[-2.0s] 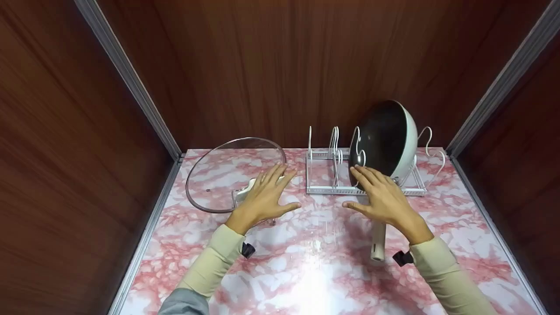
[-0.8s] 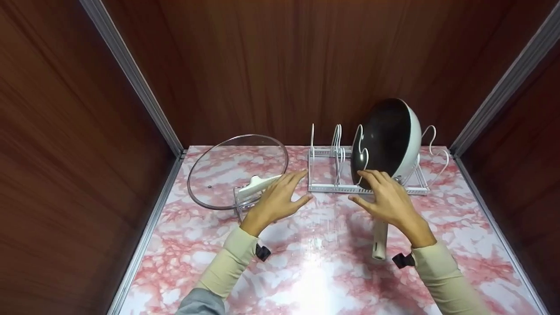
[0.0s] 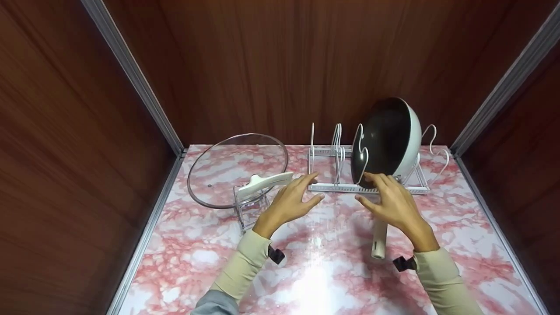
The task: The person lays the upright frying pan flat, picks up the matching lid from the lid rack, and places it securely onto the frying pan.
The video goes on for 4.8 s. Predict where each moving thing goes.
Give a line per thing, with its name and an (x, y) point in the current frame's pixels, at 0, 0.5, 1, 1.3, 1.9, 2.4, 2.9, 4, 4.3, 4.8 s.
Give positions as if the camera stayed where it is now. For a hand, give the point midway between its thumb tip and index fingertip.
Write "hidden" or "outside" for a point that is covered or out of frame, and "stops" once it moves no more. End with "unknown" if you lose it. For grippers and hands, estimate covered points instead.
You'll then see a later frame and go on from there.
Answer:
left hand: (325, 181) (331, 185) (334, 190) (337, 193) (345, 199) (352, 204) (360, 206) (370, 212) (374, 215) (382, 220)
right hand: (365, 183) (370, 185) (376, 189) (379, 191) (383, 193) (389, 194) (391, 194) (387, 196) stops

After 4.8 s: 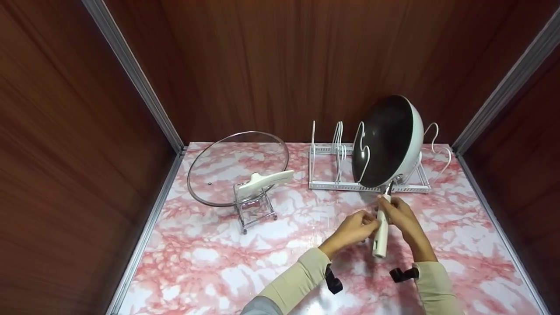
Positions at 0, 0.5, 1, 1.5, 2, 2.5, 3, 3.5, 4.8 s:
left hand: (383, 219) (387, 220) (390, 220) (395, 225) stops

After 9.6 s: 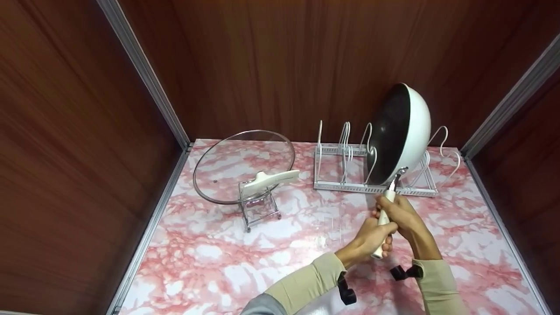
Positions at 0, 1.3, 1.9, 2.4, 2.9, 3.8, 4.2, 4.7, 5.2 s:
white frying pan with dark interior: (400, 135) (406, 130) (409, 128) (409, 124) (412, 122) (415, 115) (417, 112) (421, 109) (422, 108)

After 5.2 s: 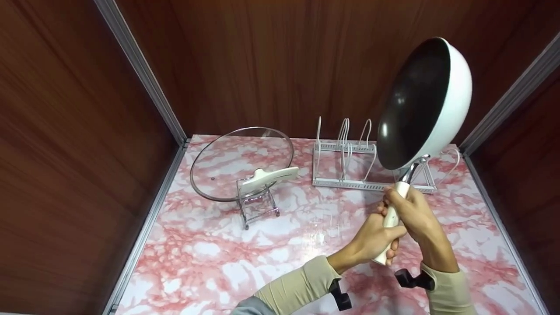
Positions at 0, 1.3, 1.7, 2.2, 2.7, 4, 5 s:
white frying pan with dark interior: (423, 105) (414, 108) (411, 111) (411, 109) (410, 110) (382, 115) (366, 121)
left hand: (408, 227) (398, 230) (396, 230) (396, 230) (395, 232) (387, 221) (375, 219)
right hand: (389, 191) (382, 196) (379, 195) (378, 193) (379, 193) (367, 193) (353, 192)

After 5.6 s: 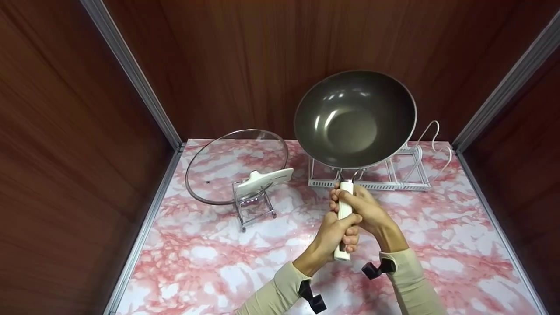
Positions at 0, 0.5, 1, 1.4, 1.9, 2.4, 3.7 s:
white frying pan with dark interior: (355, 121) (352, 122) (352, 124) (352, 123) (351, 129) (344, 130) (342, 138)
left hand: (364, 216) (356, 218) (350, 218) (346, 218) (346, 221) (336, 225) (326, 234)
right hand: (339, 189) (334, 190) (331, 190) (329, 189) (337, 190) (382, 169) (399, 122)

